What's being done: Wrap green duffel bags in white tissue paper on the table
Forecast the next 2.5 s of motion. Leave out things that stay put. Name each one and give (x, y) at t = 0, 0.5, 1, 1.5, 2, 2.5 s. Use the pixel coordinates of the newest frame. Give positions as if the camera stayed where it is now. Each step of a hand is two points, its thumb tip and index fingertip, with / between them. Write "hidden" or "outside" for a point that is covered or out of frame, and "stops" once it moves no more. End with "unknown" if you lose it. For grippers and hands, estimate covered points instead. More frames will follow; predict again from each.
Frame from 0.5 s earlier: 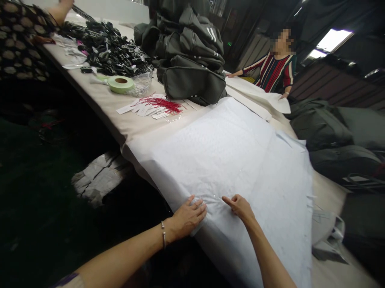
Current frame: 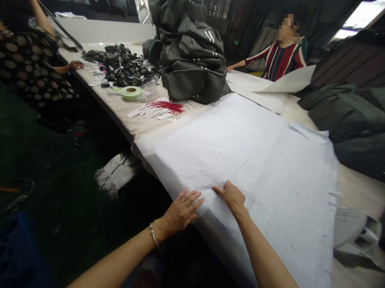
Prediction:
white tissue paper sheet: (244, 172) (223, 166) (232, 171) (258, 173) (253, 170) (239, 169)
left hand: (195, 215)/(202, 202) (188, 216)/(190, 215) (194, 221)/(194, 218) (179, 211)/(195, 218) (190, 219)/(192, 220) (187, 219)/(191, 222)
right hand: (216, 185)/(227, 190) outside (378, 258)/(377, 261) unknown

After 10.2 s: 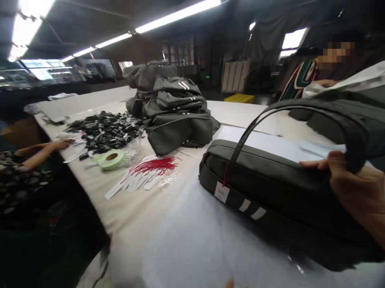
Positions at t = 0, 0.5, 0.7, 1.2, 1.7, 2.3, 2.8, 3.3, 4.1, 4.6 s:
green duffel bag with white stripes and tag: (280, 196) (264, 192) (258, 184) (262, 191) (263, 196) (258, 211) (261, 213) (268, 221) (262, 227) (267, 227)
right hand: (331, 154)/(321, 170) (328, 160)/(316, 174) (324, 161)/(310, 174) (352, 168)/(333, 188) (369, 177)/(344, 197) outside/(363, 227) outside/(359, 228) (352, 225)/(343, 198) (377, 213)/(350, 198) (360, 209)/(335, 215)

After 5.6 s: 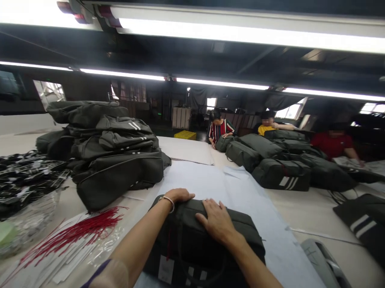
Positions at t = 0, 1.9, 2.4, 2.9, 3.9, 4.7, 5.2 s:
green duffel bag with white stripes and tag: (203, 244) (197, 271) stops
white tissue paper sheet: (208, 216) (211, 184) (221, 192) (208, 204) (209, 232) (201, 226) (199, 225)
left hand: (195, 197)/(192, 195) (197, 181)/(201, 171) (198, 182)/(205, 186) (168, 188)/(172, 195) (167, 200)/(169, 186) (181, 215)/(189, 204) (232, 221)/(238, 213)
right hand: (198, 211)/(203, 195) (222, 180)/(220, 177) unknown

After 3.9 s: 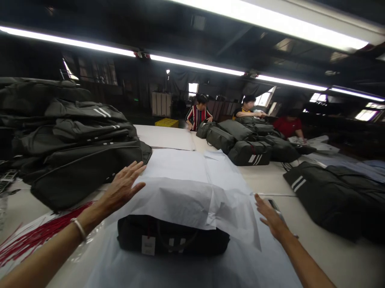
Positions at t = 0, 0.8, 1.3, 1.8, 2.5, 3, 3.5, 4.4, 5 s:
white tissue paper sheet: (186, 208) (179, 204) (179, 204) (177, 203) (186, 210) (180, 209) (172, 210) outside outside
left hand: (144, 188)/(146, 174) (159, 199)/(168, 188) (206, 196)/(212, 189) (209, 208)/(215, 194) (205, 228)/(212, 206) (170, 205)/(175, 195) (117, 203)/(118, 205) outside unknown
right hand: (258, 198)/(253, 201) (229, 191)/(226, 186) (215, 194)/(220, 186) (213, 190)/(211, 187) (221, 224)/(217, 213) (200, 216)/(197, 198) (197, 213)/(195, 197) outside outside

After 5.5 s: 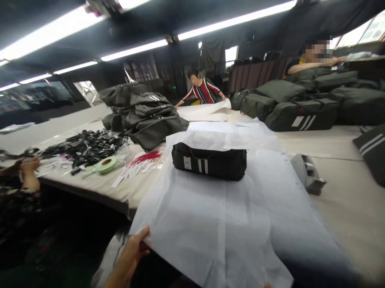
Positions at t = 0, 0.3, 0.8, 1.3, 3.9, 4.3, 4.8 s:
white tissue paper sheet: (208, 204) (214, 185) (194, 142) (201, 137) hidden (200, 143) (204, 143)
left hand: (151, 225)/(149, 231) (150, 180)/(147, 187) (153, 116)/(156, 127) (204, 137)/(207, 136) (157, 125)/(159, 125) (213, 144)/(220, 134) (214, 143)/(219, 134)

